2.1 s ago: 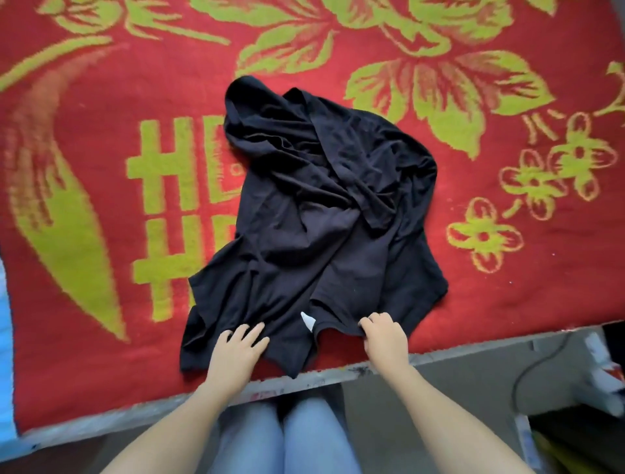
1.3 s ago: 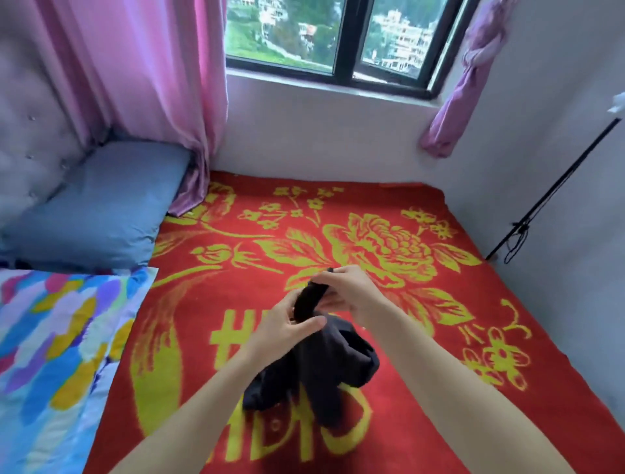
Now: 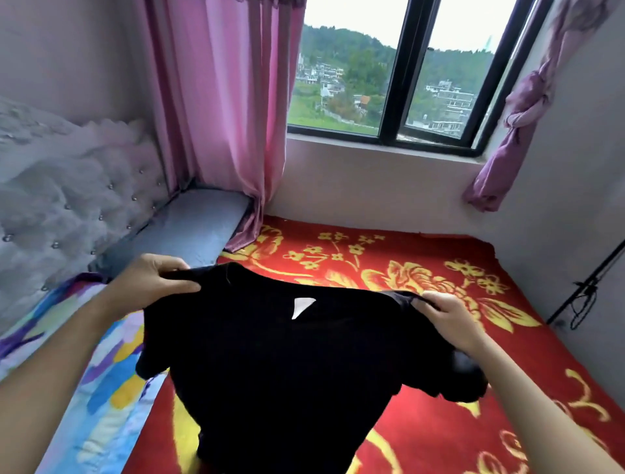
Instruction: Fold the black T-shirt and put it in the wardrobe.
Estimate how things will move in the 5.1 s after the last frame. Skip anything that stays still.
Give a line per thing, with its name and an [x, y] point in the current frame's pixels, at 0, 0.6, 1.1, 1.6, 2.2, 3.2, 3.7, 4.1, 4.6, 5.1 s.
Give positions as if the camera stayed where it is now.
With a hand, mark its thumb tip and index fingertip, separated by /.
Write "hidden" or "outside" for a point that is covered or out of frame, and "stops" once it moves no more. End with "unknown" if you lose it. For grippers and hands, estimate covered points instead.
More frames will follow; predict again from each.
black T-shirt: [293, 381] [308, 348] [304, 380] [300, 384] [304, 393] [317, 438] outside [318, 467] [318, 467] [329, 437]
left hand: [203, 291]/[193, 288] [267, 221]/[262, 211] [258, 445]/[234, 420] outside outside outside outside outside [275, 409]/[265, 389] [331, 383]/[329, 368]
right hand: [412, 301]/[423, 319] [402, 242]/[409, 246] [345, 452]/[361, 439] outside outside outside outside outside [394, 425]/[409, 423] [408, 381]/[411, 383]

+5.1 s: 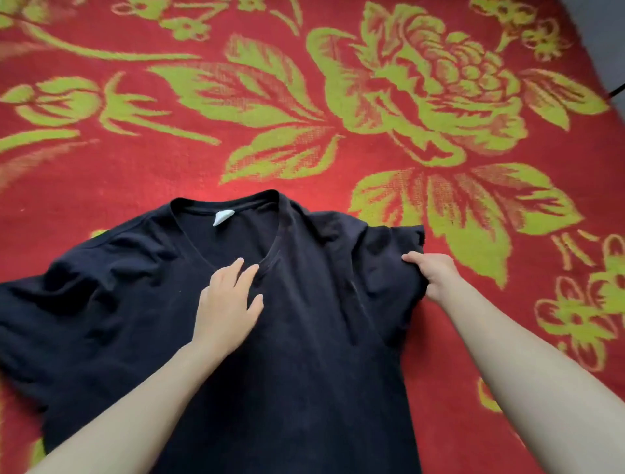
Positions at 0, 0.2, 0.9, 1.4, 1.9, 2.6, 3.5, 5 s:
black T-shirt: [264, 381] [285, 373] [297, 369] [296, 360] [292, 372] [292, 404] [236, 429] [245, 423]
left hand: [257, 294]/[251, 261] [305, 289]/[303, 248] [326, 213]/[299, 192] [308, 194]/[279, 180] [322, 227]/[304, 187] [273, 243]/[310, 258] [30, 334]/[35, 341] [153, 327]/[157, 307]
right hand: [402, 255]/[406, 257] [470, 252]/[487, 254] [465, 274]/[471, 269] [473, 267]/[488, 267] [465, 297]/[486, 318] [308, 353]/[322, 331] [284, 386]/[286, 328] [298, 299]/[306, 286]

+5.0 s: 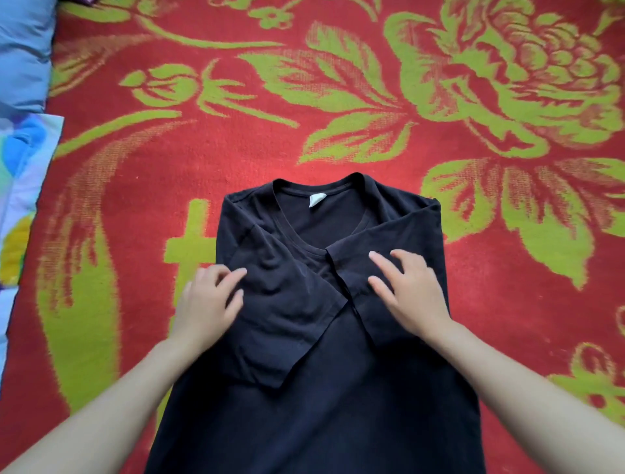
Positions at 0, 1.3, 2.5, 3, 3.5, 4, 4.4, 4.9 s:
black T-shirt: [322, 376] [333, 403] [321, 438] outside outside outside outside outside
left hand: [241, 286]/[241, 270] [190, 342]/[202, 324] [190, 309]/[205, 296] outside/[197, 463] [183, 382]/[168, 382] [123, 454]/[142, 434] outside outside/[212, 426]
right hand: [370, 275]/[373, 265] [482, 326]/[478, 319] [471, 341]/[476, 335] outside [482, 372]/[486, 366] [529, 459]/[529, 454] outside outside

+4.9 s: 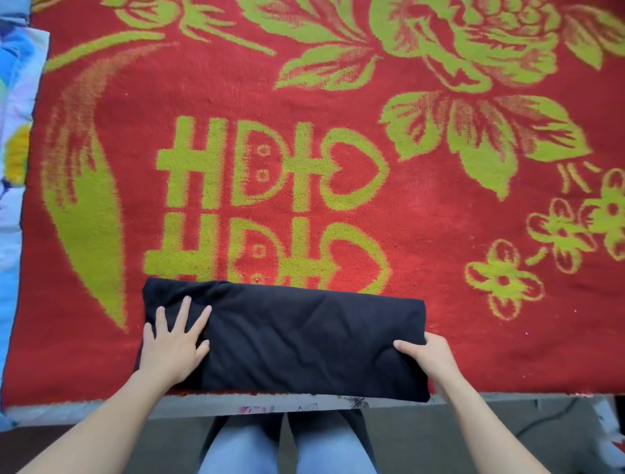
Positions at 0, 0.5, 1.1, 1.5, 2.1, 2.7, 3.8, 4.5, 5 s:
black T-shirt: [288, 340] [189, 332] [198, 327] [203, 298] [109, 300] hidden hidden hidden hidden
left hand: [211, 332]/[205, 297] [77, 352]/[83, 339] [163, 359]/[201, 329] [150, 316]/[186, 290] outside/[22, 303] unknown
right hand: [395, 346]/[398, 345] [123, 356]/[143, 339] [263, 387]/[234, 347] [261, 310]/[232, 294] [370, 271]/[266, 251] unknown

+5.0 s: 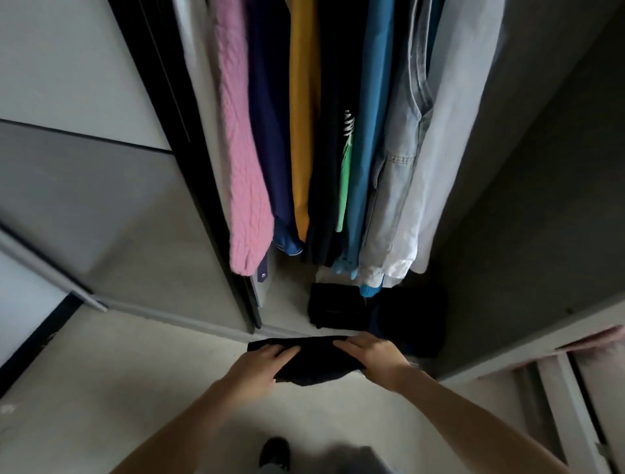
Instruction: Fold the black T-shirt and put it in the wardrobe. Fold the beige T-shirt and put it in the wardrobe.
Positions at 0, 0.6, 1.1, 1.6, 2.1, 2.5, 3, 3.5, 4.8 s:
black T-shirt: [311, 359] [334, 319] [316, 291] [338, 304] [338, 304] [338, 304] hidden hidden hidden
left hand: [274, 375]/[297, 338] [300, 313]/[311, 312] [291, 305]/[295, 292] [321, 329]/[327, 314] [274, 371]/[271, 348] outside unknown
right hand: [359, 388]/[332, 346] [360, 324]/[350, 312] [328, 276]/[320, 270] [359, 331]/[353, 314] [298, 332]/[291, 324] [204, 401]/[187, 399] unknown

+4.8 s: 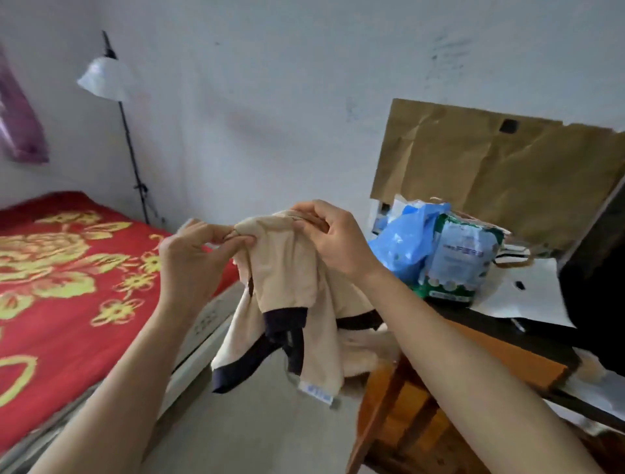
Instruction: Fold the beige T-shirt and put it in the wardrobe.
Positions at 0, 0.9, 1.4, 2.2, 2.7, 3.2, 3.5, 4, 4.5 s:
beige printed T-shirt with dark trim: [293, 298] outside outside outside outside outside outside outside outside
left hand: [254, 237]/[243, 231] outside outside outside outside outside outside outside outside
right hand: [293, 223]/[289, 214] outside outside outside outside outside outside [40, 324]/[63, 317] [85, 345]/[90, 344]

